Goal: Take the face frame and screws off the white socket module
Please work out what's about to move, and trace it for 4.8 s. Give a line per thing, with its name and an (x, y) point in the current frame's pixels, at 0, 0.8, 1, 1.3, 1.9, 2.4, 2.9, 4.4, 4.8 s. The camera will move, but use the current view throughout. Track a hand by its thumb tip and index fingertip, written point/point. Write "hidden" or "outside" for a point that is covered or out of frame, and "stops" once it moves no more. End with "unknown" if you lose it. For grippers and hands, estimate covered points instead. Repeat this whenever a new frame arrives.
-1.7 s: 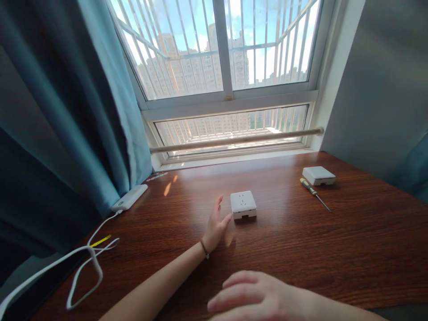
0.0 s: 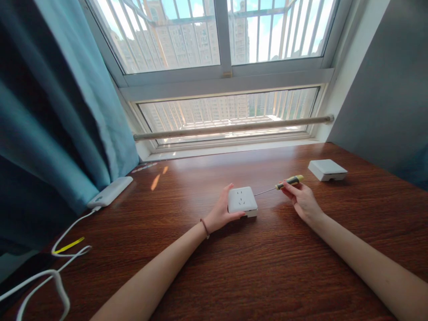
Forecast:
white square face frame: (242, 199) (242, 199) (243, 199) (243, 199) (242, 199) (242, 199) (240, 195) (277, 188) (279, 189)
yellow and black screwdriver: (281, 185) (276, 192) (281, 190) (282, 190) (273, 218) (263, 242) (263, 244) (288, 191) (291, 192)
left hand: (243, 214)/(234, 185) (244, 213)/(236, 187) (244, 213)/(235, 186) (244, 214)/(235, 187) (244, 215)/(235, 187) (244, 216)/(235, 187) (242, 209)/(231, 184) (244, 218)/(237, 191) (246, 222)/(241, 195)
right hand: (284, 183)/(288, 181) (279, 188)/(282, 190) (283, 187)/(286, 188) (283, 187)/(287, 188) (275, 226)/(275, 218) (268, 264)/(264, 259) (265, 270)/(261, 262) (283, 196)/(286, 194) (286, 197)/(289, 196)

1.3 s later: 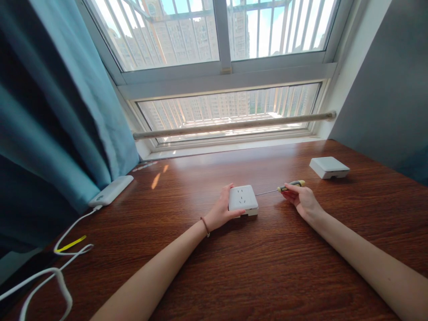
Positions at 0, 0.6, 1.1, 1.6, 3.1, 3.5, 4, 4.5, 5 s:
white socket module: (243, 200) (243, 200) (243, 200) (241, 200) (243, 203) (246, 206) (248, 208) stops
white square face frame: (243, 197) (242, 198) (242, 197) (240, 193) (278, 186) (280, 187) (279, 187) (268, 194) (268, 194)
yellow and black screwdriver: (282, 188) (273, 217) (263, 241) (263, 243) (289, 189) (292, 191) (292, 192) (306, 181) (245, 179)
left hand: (244, 212)/(235, 185) (245, 214)/(235, 185) (244, 214)/(235, 185) (242, 208)/(231, 182) (244, 216)/(237, 189) (247, 220)/(242, 193) (248, 223)/(242, 196) (243, 224)/(237, 197) (243, 226)/(238, 197)
right hand: (284, 185)/(287, 186) (276, 225)/(275, 216) (268, 263)/(265, 257) (266, 269)/(261, 260) (284, 194)/(287, 192) (287, 195)/(290, 194) (288, 195)/(292, 196) (294, 172)/(295, 175) (244, 172)/(257, 180)

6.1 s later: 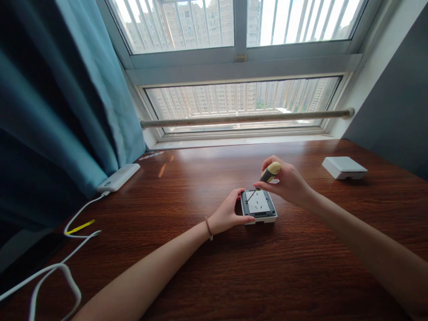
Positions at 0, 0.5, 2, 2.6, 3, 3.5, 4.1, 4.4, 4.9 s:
right hand: (256, 185)/(265, 173) (261, 184)/(261, 162) (262, 177)/(257, 163) (264, 173)/(261, 162) (268, 174)/(260, 159) (269, 170)/(261, 156) (268, 168)/(261, 157) (269, 167)/(266, 151) (268, 168)/(263, 152)

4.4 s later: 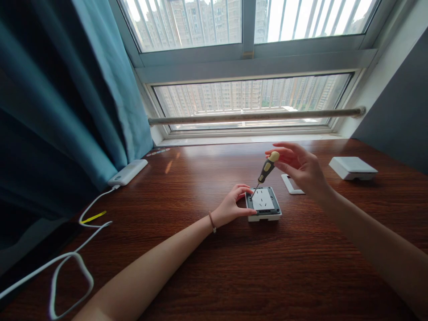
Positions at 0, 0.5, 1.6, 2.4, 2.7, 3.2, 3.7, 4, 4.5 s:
right hand: (275, 164)/(272, 148) (274, 165)/(270, 149) (273, 167)/(268, 151) (273, 167)/(268, 150) (270, 168)/(271, 157) (272, 165)/(271, 154) (272, 165)/(273, 151) stops

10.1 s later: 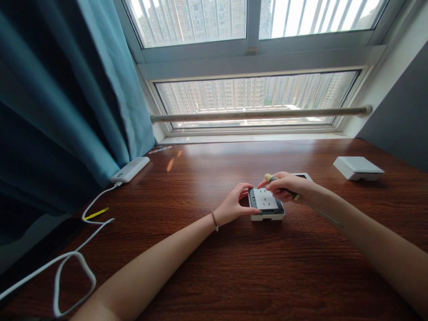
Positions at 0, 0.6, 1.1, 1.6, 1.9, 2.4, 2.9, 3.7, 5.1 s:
yellow and black screwdriver: (296, 196) (295, 200) (294, 196) (295, 196) (294, 197) (288, 198) (284, 212) (281, 219) (322, 172)
small metal screw: (254, 199) hidden hidden hidden hidden (253, 192) (246, 188) hidden (202, 179)
left hand: (259, 214)/(256, 188) (259, 214)/(256, 189) (256, 206)/(254, 191) (254, 198)/(254, 198) (252, 195)/(254, 197) (251, 195)/(253, 196) (243, 185)/(246, 186) (201, 174)/(199, 177) (253, 201)/(253, 186)
right hand: (265, 188)/(261, 187) (267, 199)/(261, 201) (268, 194)/(258, 197) (268, 194)/(259, 196) (268, 194)/(257, 195) (264, 191)/(256, 189) (254, 200)/(256, 200) (251, 214)/(252, 215) (332, 134)/(316, 154)

